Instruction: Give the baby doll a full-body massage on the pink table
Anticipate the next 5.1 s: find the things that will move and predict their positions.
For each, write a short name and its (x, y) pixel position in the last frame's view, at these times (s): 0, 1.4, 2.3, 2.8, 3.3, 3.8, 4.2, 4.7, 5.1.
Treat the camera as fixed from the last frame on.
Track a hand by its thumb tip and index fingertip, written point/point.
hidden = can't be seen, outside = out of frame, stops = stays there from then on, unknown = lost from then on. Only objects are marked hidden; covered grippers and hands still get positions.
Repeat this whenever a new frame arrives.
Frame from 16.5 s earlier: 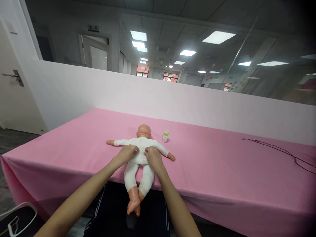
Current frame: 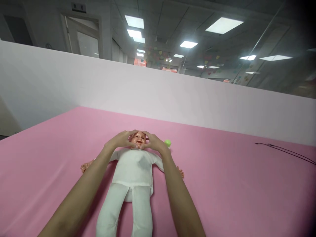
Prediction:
left hand: (138, 146)/(140, 134) (133, 151)/(128, 136) (99, 168)/(103, 162) (110, 144)/(107, 143) (118, 154)/(121, 149) (114, 153)/(117, 148) (116, 154)/(116, 147) (115, 154)/(118, 146) (113, 154)/(114, 144)

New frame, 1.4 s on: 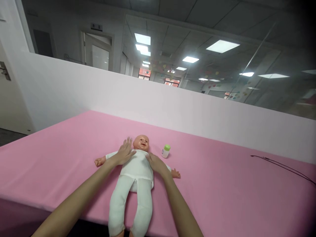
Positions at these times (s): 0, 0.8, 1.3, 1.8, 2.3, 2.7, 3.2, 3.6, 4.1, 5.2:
left hand: (137, 150)/(133, 139) (108, 162)/(111, 158) (119, 143)/(116, 143) (124, 152)/(126, 149) (122, 151)/(124, 147) (122, 152)/(123, 147) (122, 153)/(124, 146) (120, 152)/(122, 144) (123, 157)/(129, 155) (126, 158)/(131, 156)

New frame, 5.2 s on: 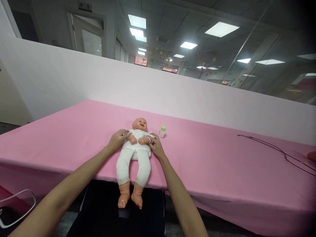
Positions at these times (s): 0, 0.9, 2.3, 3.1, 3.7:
left hand: (127, 136)/(132, 135) (125, 137)/(131, 135) (119, 130)/(119, 131) (119, 129)/(117, 129) (121, 131)/(121, 128)
right hand: (148, 142)/(145, 136) (151, 142)/(147, 137) (156, 136)/(158, 134) (160, 134)/(162, 131) (153, 137)/(154, 133)

